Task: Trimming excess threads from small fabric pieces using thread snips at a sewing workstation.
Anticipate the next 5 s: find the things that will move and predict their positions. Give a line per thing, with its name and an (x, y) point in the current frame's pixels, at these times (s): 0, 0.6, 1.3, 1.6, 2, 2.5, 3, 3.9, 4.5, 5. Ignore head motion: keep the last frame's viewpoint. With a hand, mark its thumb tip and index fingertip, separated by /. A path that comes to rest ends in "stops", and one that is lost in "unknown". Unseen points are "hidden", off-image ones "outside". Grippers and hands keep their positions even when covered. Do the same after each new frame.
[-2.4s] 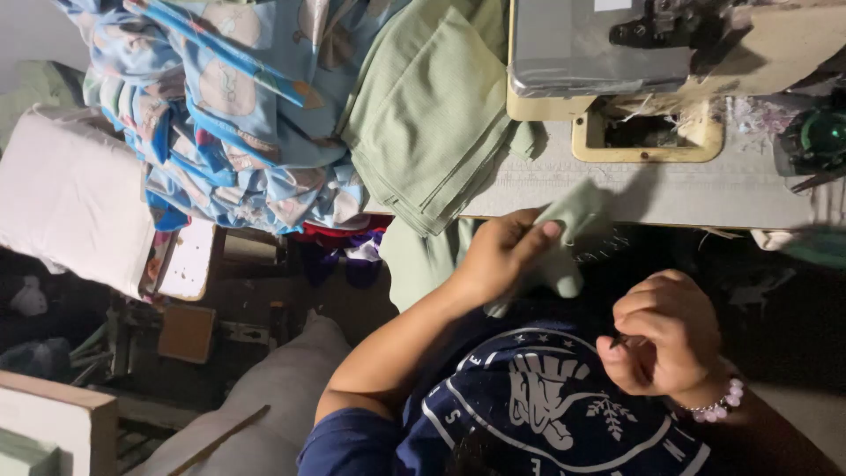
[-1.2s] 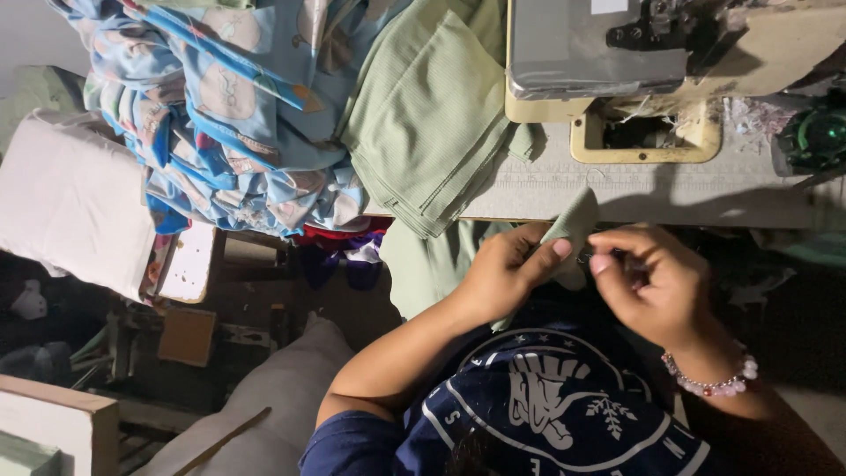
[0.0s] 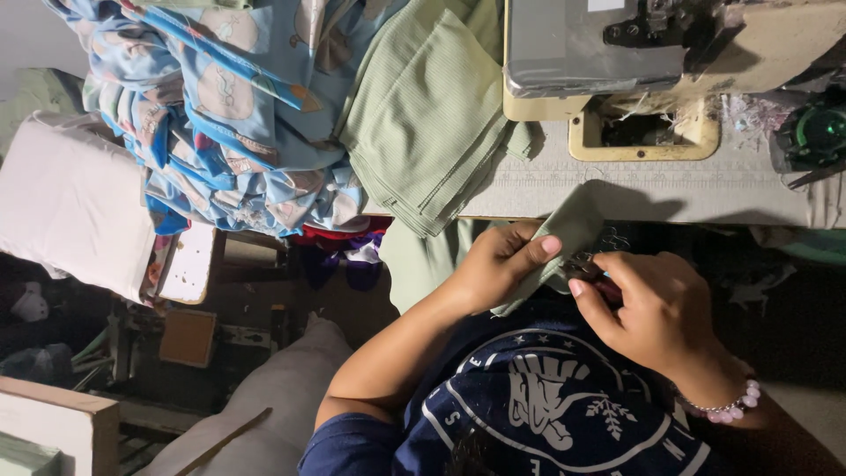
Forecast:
small thread snips: (595, 278) (595, 288) (585, 275) (584, 275) (585, 274) (585, 273) (586, 274) (587, 273) (595, 305) (603, 273)
light green fabric piece: (560, 243) (577, 260) (559, 239) (560, 239) (561, 239) (564, 241) (562, 239) (562, 239) (569, 245) (560, 233)
right hand: (578, 281)/(594, 269) (578, 289)/(588, 275) (565, 270)/(581, 268) (567, 273)/(584, 268) (565, 274)/(586, 263) (567, 272)/(587, 263) (567, 274)/(587, 265) (568, 273)/(589, 262) (564, 298)/(582, 294) (567, 272)/(559, 272)

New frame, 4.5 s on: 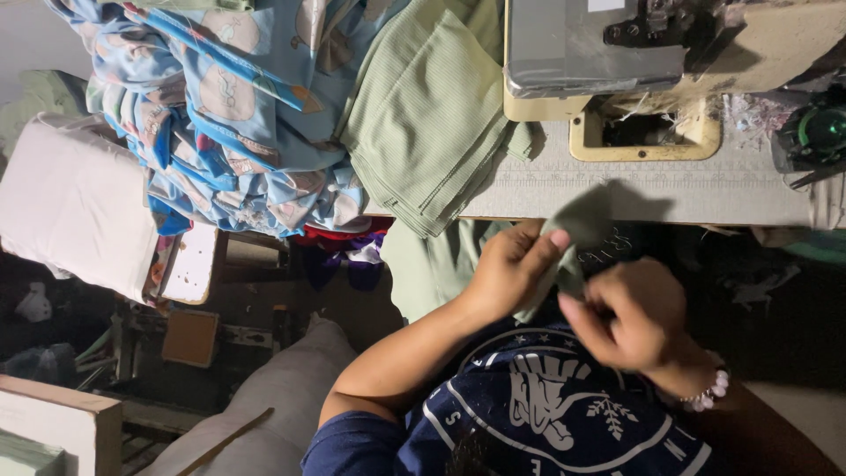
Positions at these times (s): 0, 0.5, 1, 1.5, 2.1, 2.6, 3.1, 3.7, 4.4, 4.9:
small thread snips: (595, 305) (603, 273) (606, 306) (629, 302) (691, 247) (617, 298) (533, 269) (526, 295) (571, 278) (672, 232)
light green fabric piece: (568, 245) (560, 233) (577, 263) (569, 287) (597, 278) (558, 268) (450, 268) (425, 263) stops
light green fabric piece: (432, 112) (432, 112) (432, 112) (432, 112) (432, 112) (432, 112) (432, 112) (432, 112) (442, 110) (579, 264)
left hand: (564, 236)/(551, 257) (562, 237)/(541, 257) (571, 247)/(570, 265) (588, 250)/(565, 273) (553, 318)/(555, 294) (542, 283)/(541, 269) (383, 275)/(395, 263) (413, 94)/(396, 82) (420, 91)/(411, 93) (549, 252)/(529, 264)
right hand: (564, 298)/(582, 294) (567, 272)/(559, 272) (569, 306)/(566, 312) (605, 282)/(605, 289) (645, 249)/(645, 244) (564, 303)/(589, 309) (530, 270)/(520, 261) (518, 298)/(506, 281) (550, 281)/(545, 261) (616, 227)/(619, 221)

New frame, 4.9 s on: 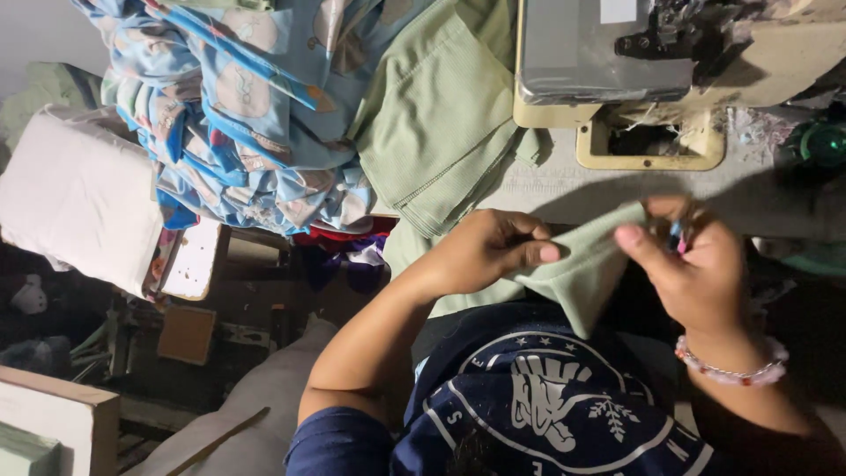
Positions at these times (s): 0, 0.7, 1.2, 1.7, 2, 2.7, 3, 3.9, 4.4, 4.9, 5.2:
small thread snips: (679, 238) (586, 277) (587, 281) (587, 278) (591, 281) (594, 281) (592, 280) (655, 274) (611, 273) (611, 274) (624, 309)
light green fabric piece: (587, 267) (563, 246) (563, 251) (562, 257) (565, 265) (574, 245) (574, 251) (572, 254) (569, 254) (572, 255) (587, 276)
left hand: (559, 254)/(538, 265) (567, 238)/(559, 244) (574, 239)/(566, 243) (577, 242)/(568, 244) (584, 251)/(576, 248) (575, 242)/(566, 245) (583, 248)/(572, 247) (579, 251)/(563, 268) (576, 245)/(555, 268) (580, 251)/(558, 270) (600, 274)/(581, 292)
right hand: (624, 232)/(627, 227) (572, 277)/(585, 271) (571, 279)/(584, 271) (571, 279)/(584, 269) (583, 283)/(582, 277) (580, 281)/(590, 278) (582, 282)/(588, 276) (612, 266)/(627, 233) (595, 275)/(608, 268) (593, 280)/(605, 274) (598, 306)/(612, 305)

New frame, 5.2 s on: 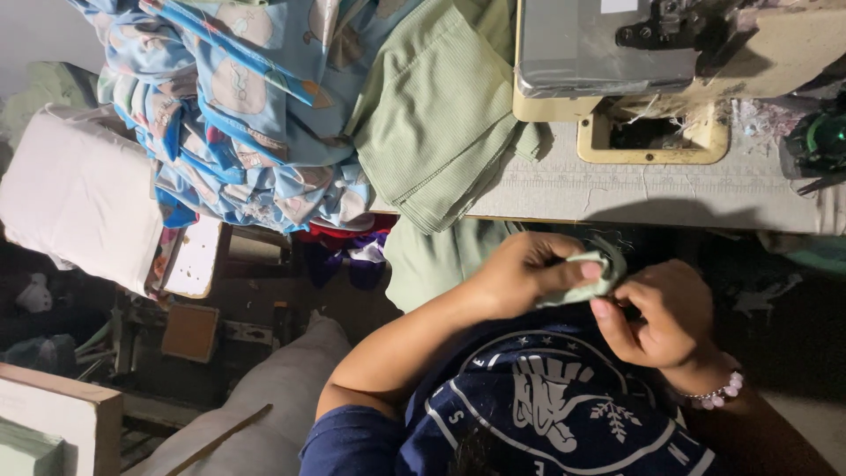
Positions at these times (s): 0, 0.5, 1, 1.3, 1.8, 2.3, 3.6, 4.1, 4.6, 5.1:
small thread snips: (624, 305) (656, 263) (621, 268) (618, 273) (615, 273) (625, 294) (639, 276) (645, 265) (619, 279) (616, 280)
light green fabric piece: (586, 272) (583, 251) (580, 246) (580, 245) (579, 248) (592, 257) (585, 250) (580, 260) (583, 251) (582, 251)
left hand: (599, 271)/(580, 289) (579, 259)/(572, 260) (573, 244)/(556, 265) (572, 245)/(551, 265) (574, 251)/(562, 264) (581, 265)/(575, 274) (581, 247)/(555, 268) (586, 275)/(555, 277) (572, 248)/(546, 272) (574, 251)/(546, 272)
right hand: (598, 303)/(612, 301) (609, 262)/(605, 259) (601, 270)/(618, 259) (598, 274)/(617, 269) (597, 272)/(620, 276) (597, 282)/(623, 269) (614, 263)/(603, 270) (601, 273)/(589, 256) (599, 283)/(613, 274) (597, 281)/(616, 276)

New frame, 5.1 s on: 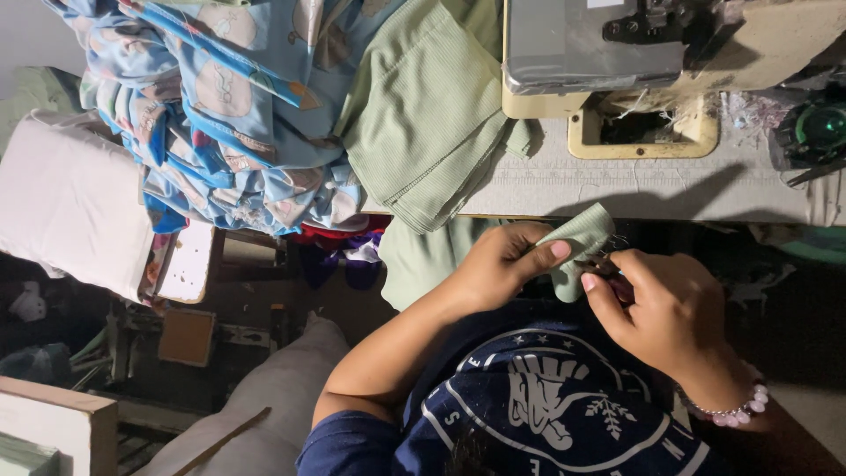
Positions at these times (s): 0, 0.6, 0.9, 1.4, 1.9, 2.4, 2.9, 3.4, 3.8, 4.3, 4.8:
small thread snips: (611, 275) (612, 274) (611, 273) (610, 273) (623, 303) (615, 273) (640, 283) (632, 256) (670, 269) (609, 271) (611, 270)
light green fabric piece: (575, 247) (575, 246) (575, 245) (573, 245) (589, 255) (569, 232) (592, 261) (569, 258) (578, 239) stops
left hand: (567, 247)/(541, 268) (566, 245)/(540, 267) (566, 244)/(541, 267) (568, 245)/(549, 267) (578, 248)/(555, 275) (563, 242)/(558, 237) (585, 260)/(565, 266) (570, 254)/(553, 269) (564, 244)/(547, 263) (565, 245)/(547, 265) (566, 249)/(555, 262)
right hand: (591, 276)/(610, 271) (593, 275)/(612, 273) (591, 276)/(613, 281) (592, 273)/(614, 275) (596, 293)/(611, 293) (586, 268)/(589, 252) (612, 276)/(614, 299) (591, 263)/(628, 280) (634, 259)/(646, 227) (590, 272)/(607, 268) (592, 271)/(609, 271)

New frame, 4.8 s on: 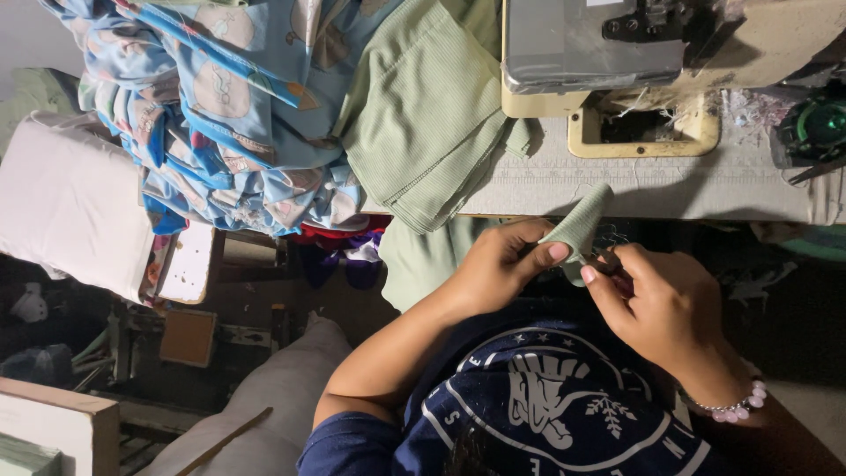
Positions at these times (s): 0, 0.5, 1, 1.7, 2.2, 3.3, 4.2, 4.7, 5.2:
small thread snips: (611, 268) (609, 268) (659, 326) (627, 280) (670, 288) (662, 273) (617, 309) (729, 230) (707, 235)
light green fabric piece: (574, 234) (573, 234) (601, 256) (579, 244) (574, 243) (572, 260) (574, 268) (564, 261) (599, 255)
left hand: (565, 247)/(554, 260) (565, 249)/(555, 259) (580, 241)/(568, 262) (574, 252)/(557, 260) (571, 246)/(558, 263) (570, 246)/(542, 263) (578, 262)/(548, 272) (566, 261)/(542, 276) (562, 268)/(528, 278)
right hand: (591, 270)/(609, 270) (591, 270)/(610, 272) (629, 310)/(641, 327) (595, 268)/(591, 281) (618, 275)/(620, 258) (608, 267)/(612, 255) (591, 292)/(594, 305) (687, 217)/(685, 223) (649, 225)/(668, 196)

